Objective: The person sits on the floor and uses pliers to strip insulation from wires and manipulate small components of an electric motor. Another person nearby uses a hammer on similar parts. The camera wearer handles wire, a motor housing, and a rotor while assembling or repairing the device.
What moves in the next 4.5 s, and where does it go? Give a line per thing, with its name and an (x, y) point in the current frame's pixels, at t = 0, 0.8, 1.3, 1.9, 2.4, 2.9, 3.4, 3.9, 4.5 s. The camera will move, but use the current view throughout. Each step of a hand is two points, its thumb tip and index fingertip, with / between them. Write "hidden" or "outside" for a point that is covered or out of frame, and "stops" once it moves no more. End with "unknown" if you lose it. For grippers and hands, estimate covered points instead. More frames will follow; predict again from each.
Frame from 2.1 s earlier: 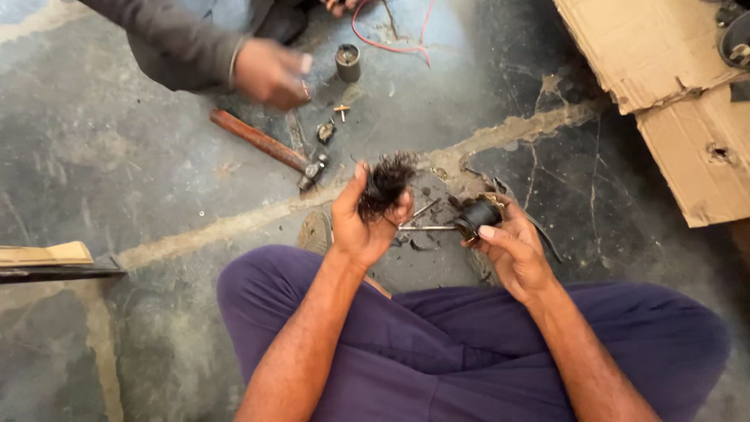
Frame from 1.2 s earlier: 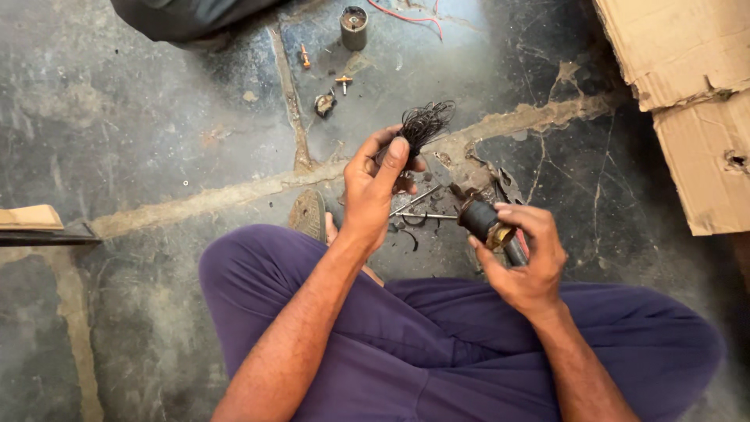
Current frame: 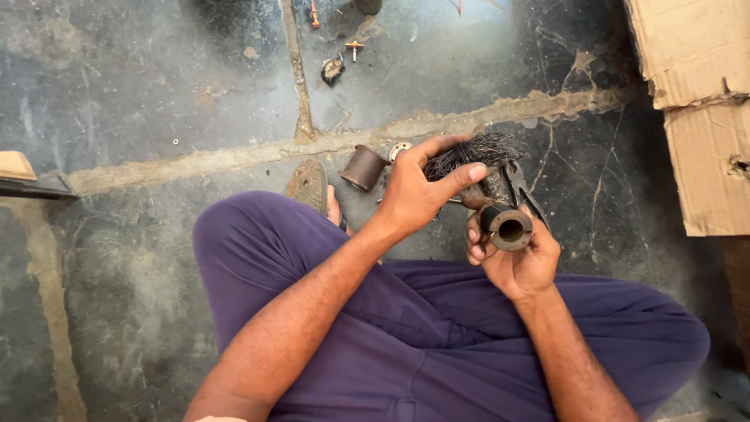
tangled bundle of dark wire: (471, 156) (421, 116) (447, 134) (452, 154) (462, 183) (491, 172) (491, 160) (493, 164) (506, 173)
black wire-wound coil spool: (505, 225) (475, 235) (524, 214) (458, 215) (494, 247) stops
left hand: (479, 170)/(469, 140) (431, 120)/(407, 89) (452, 142)/(447, 120) (463, 166)/(452, 131) (456, 198)/(465, 171) (473, 185)/(492, 142) (476, 175)/(489, 137) (486, 190)/(489, 142) (482, 199)/(503, 152)
right hand: (527, 204)/(470, 203) (460, 252)/(494, 229) (505, 209)/(530, 194) (447, 213)/(450, 182) (526, 194)/(523, 186) (481, 199)/(481, 196) (498, 184)/(479, 181) (496, 184)/(484, 177) (496, 178)/(487, 176)

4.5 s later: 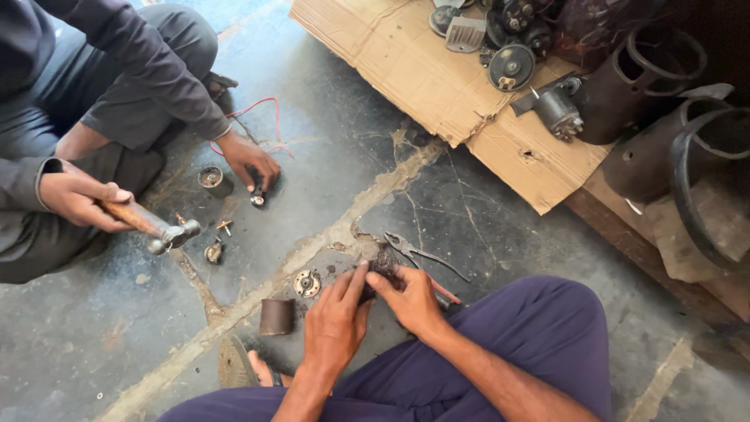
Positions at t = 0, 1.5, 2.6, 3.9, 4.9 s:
tangled bundle of dark wire: (377, 272) outside hidden hidden hidden
black wire-wound coil spool: (412, 330) (412, 330) (381, 315) (362, 296) (346, 296)
left hand: (370, 303)/(361, 262) (350, 279)/(331, 251) (361, 338)/(349, 297) (372, 312)/(365, 284) (351, 312)/(334, 285)
right hand: (372, 280)/(370, 278) (665, 58)/(635, 72) (386, 337)/(382, 305) (379, 296)/(381, 292) (373, 302)/(374, 280)

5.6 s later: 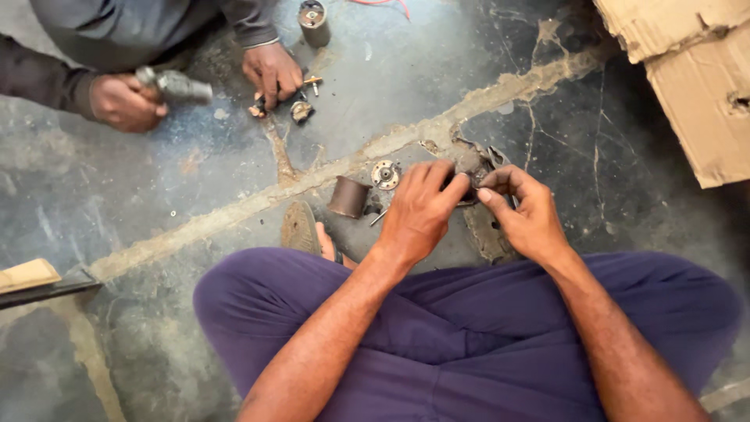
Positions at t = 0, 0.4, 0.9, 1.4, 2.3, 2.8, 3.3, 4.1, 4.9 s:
black wire-wound coil spool: (464, 188) (473, 210) (443, 183) (457, 192) (458, 196) (462, 192) (430, 183) (417, 160) (408, 153)
pliers with one red handle: (498, 159) (498, 159) (498, 159) (498, 159) (498, 159) (498, 159) (510, 183) (507, 166) (476, 173)
left hand: (446, 199)/(462, 180) (463, 230)/(474, 193) (442, 189)/(441, 177) (444, 177)/(459, 194) (447, 190)/(466, 190) (449, 198)/(467, 180) (404, 172)/(459, 182) (395, 158)/(432, 151) (388, 150)/(432, 157)
right hand: (484, 193)/(486, 186) (503, 182)/(499, 179) (480, 201)/(479, 199) (498, 192)/(493, 191) (500, 185)/(504, 173) (506, 192)/(538, 164) (508, 205)/(532, 179) (489, 203)/(480, 178) (461, 213)/(460, 175)

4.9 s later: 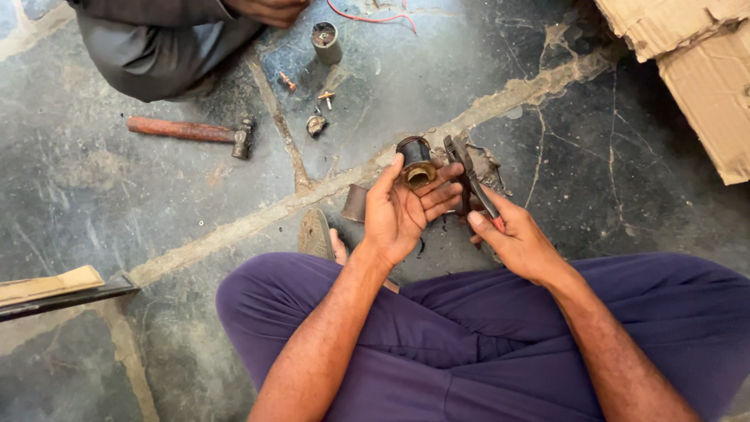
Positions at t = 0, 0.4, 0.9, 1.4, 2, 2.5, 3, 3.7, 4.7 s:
black wire-wound coil spool: (416, 162) (417, 164) (429, 170) (410, 165) (409, 153) (354, 146) (419, 169) (442, 214) (406, 144)
pliers with one red handle: (471, 178) (471, 182) (469, 189) (462, 200) (507, 171) (520, 196) (644, 192) stops
left hand: (396, 159)/(439, 165) (397, 160)/(441, 167) (427, 172)/(441, 166) (429, 170)/(414, 159) (416, 163)/(404, 133) (373, 151)/(355, 132) (422, 187)/(416, 153) (449, 235)/(444, 207) (432, 162)/(410, 133)
right hand: (472, 218)/(471, 181) (475, 217)/(474, 180) (473, 218)/(476, 180) (466, 225)/(468, 203) (514, 190)/(520, 177) (525, 204)/(528, 180) (496, 196)/(511, 150) (498, 207)/(499, 195) (610, 146)/(609, 141)

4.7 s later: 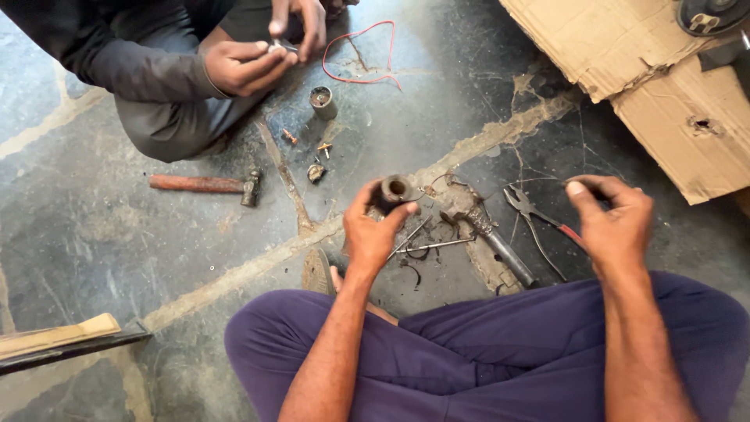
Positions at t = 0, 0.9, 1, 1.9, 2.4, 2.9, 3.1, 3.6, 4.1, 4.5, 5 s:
black wire-wound coil spool: (393, 193) (434, 224) (435, 222) (454, 229) (427, 231) (384, 190) (407, 201) (422, 215) (425, 218) (442, 227) (408, 236)
left hand: (417, 208)/(396, 184) (448, 240)/(427, 207) (448, 237)/(427, 205) (451, 249)/(446, 211) (420, 248)/(423, 214) (393, 205)/(371, 179) (416, 218)/(394, 191) (430, 227)/(415, 200) (429, 234)/(417, 206) (441, 246)/(433, 213) (408, 251)/(407, 223)
right hand: (573, 187)/(572, 183) (457, 234)/(458, 220) (460, 231)/(459, 217) (500, 206)/(493, 201) (509, 206)/(500, 204) (501, 218)/(490, 205) (468, 227)/(473, 188) (474, 220)/(481, 212) (458, 233)/(465, 212) (495, 209)/(488, 202) (496, 217)/(489, 213)

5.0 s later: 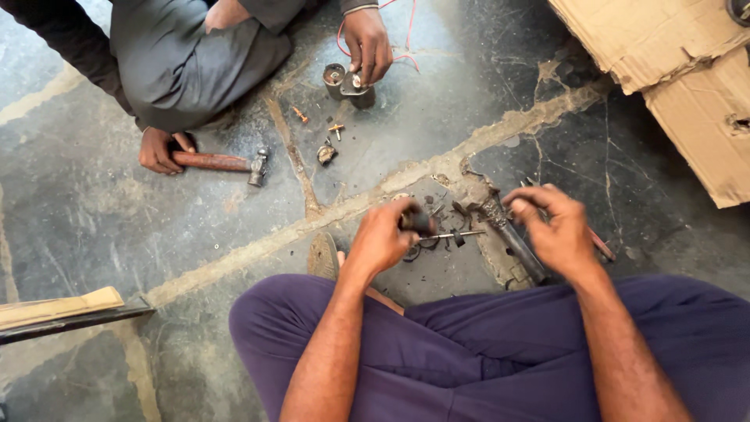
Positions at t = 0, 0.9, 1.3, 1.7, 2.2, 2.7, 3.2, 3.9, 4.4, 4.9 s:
black wire-wound coil spool: (417, 220) (402, 184) (429, 196) (465, 223) (423, 212) (427, 196) (449, 225) (405, 187) (437, 201) (441, 204)
left hand: (416, 236)/(417, 206) (414, 196)/(393, 170) (431, 212)/(421, 183) (460, 244)/(459, 206) (423, 227)/(418, 196) (430, 220)/(421, 185) (437, 244)/(437, 204) (404, 214)/(394, 174) (439, 219)/(430, 184) (437, 221)/(432, 183)
right hand: (511, 203)/(504, 199) (492, 203)/(504, 169) (453, 229)/(457, 225) (502, 195)/(499, 202) (474, 221)/(469, 218) (463, 232)/(467, 231) (495, 208)/(491, 209) (494, 204)/(494, 202) (454, 234)/(485, 172) (444, 246)/(442, 233)

